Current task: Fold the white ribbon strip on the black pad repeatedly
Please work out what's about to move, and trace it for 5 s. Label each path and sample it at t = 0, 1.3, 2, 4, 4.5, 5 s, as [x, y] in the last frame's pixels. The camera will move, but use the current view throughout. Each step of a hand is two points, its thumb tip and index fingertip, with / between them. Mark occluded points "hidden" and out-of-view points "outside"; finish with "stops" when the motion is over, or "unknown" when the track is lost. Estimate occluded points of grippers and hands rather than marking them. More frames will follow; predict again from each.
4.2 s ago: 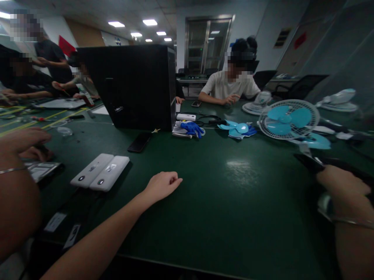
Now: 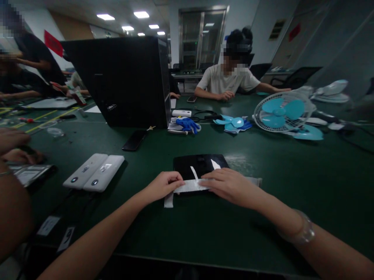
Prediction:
white ribbon strip: [205, 184] [214, 181] [210, 182] hidden [313, 159] [313, 157]
black pad: [202, 172] [202, 172] [202, 172] hidden [326, 159] [326, 159]
left hand: [184, 182]/[184, 187] [183, 187]/[183, 186] [187, 193]/[180, 182] [176, 178]/[173, 182] stops
right hand: [213, 189]/[199, 183] [212, 190]/[205, 183] [211, 191]/[204, 188] unknown

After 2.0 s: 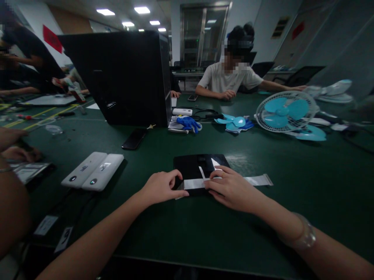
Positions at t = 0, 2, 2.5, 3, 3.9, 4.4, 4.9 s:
white ribbon strip: [210, 182] hidden [315, 160] [316, 158] [212, 186] stops
black pad: [202, 172] hidden [330, 161] [330, 161] [330, 161] [328, 160] [288, 156]
left hand: [187, 193]/[180, 182] [176, 177]/[173, 182] [176, 176]/[173, 181] [177, 176]/[174, 180] [182, 186]/[183, 184] [182, 186]/[183, 186] [182, 188]/[183, 188]

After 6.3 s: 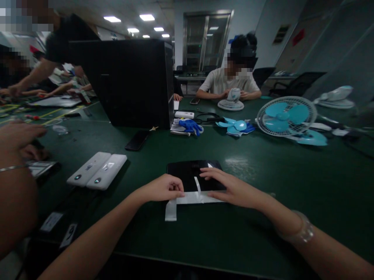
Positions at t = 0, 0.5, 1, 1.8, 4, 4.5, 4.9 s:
white ribbon strip: [210, 198] [206, 190] [208, 190] [210, 190] [304, 160] [220, 172] [214, 183]
black pad: [196, 180] [196, 178] [196, 178] [197, 180] [331, 167] stops
left hand: [185, 197]/[183, 197] [184, 189]/[183, 186] [182, 189]/[180, 186] [180, 175]/[176, 176] [179, 177]/[177, 179] [174, 162]/[181, 164] [185, 183]/[186, 186]
right hand: [211, 197]/[199, 177] [210, 195]/[198, 192] [208, 198]/[198, 193] [211, 206]/[198, 173] [297, 160]/[300, 155] [230, 177]/[217, 169] [226, 185]/[216, 176]

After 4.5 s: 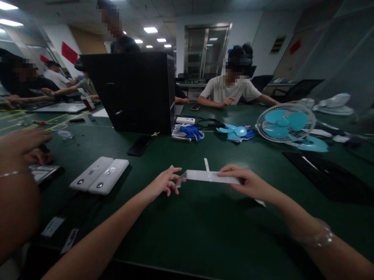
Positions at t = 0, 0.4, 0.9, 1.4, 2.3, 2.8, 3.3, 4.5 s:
white ribbon strip: [221, 177] [215, 189] [218, 192] [218, 193] [217, 203] [220, 223] [212, 199] [210, 199]
black pad: [328, 175] [328, 175] [328, 175] [327, 172] [229, 166] [199, 188] [197, 186] [197, 186]
left hand: [175, 167]/[182, 169] [186, 188]/[186, 191] [185, 191]/[186, 193] [186, 193]/[186, 195] [185, 207]/[182, 208] [183, 220]/[181, 220] [185, 199]/[181, 203] [182, 199]/[177, 198]
right hand: [230, 183]/[217, 175] [227, 191]/[217, 182] [286, 162]/[296, 158] [305, 166]/[329, 171] [230, 180]/[229, 159] [213, 215]/[197, 185] [212, 211]/[200, 196] [207, 213]/[200, 201]

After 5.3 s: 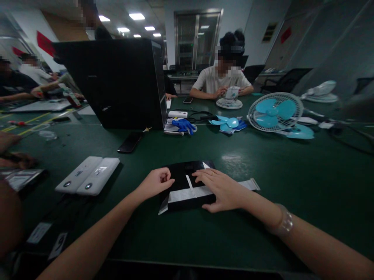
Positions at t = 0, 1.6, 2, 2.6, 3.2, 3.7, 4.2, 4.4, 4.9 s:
white ribbon strip: [204, 191] [297, 156] [294, 155] [207, 179] [213, 190] [211, 193] [210, 193] [210, 194] [207, 202]
black pad: [190, 181] [310, 158] [310, 158] [310, 158] [306, 156] [302, 153] [257, 154] [238, 155] [196, 176]
left hand: [174, 181]/[168, 182] [176, 183]/[169, 184] [177, 183]/[169, 184] [175, 176]/[179, 176] [177, 189]/[177, 190] [177, 196]/[182, 194] [176, 196]/[182, 193] [177, 197]/[183, 195] [177, 199]/[179, 200]
right hand: [205, 207]/[196, 184] [288, 156]/[305, 158] [286, 155]/[289, 153] [213, 184]/[202, 172] [279, 153]/[292, 150] [285, 149]/[298, 152] unknown

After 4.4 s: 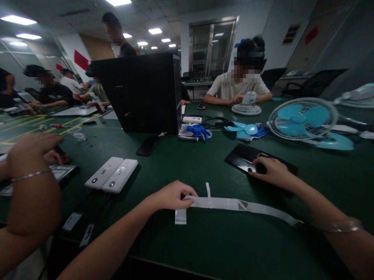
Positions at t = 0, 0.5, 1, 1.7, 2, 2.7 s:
white ribbon strip: [228, 204] [226, 212] [220, 192] [222, 191] [224, 191] [226, 194]
black pad: [258, 164] [214, 184] stops
left hand: [194, 203]/[199, 202] [194, 205]/[195, 206] [194, 192]/[195, 194] [194, 186]/[195, 187] [196, 193]/[196, 189] [196, 196]/[194, 192]
right hand: [251, 172]/[253, 165] [223, 202]/[214, 193] [232, 204]/[218, 188] [225, 196]/[214, 191] [226, 197]/[215, 191] [224, 202]/[215, 196]

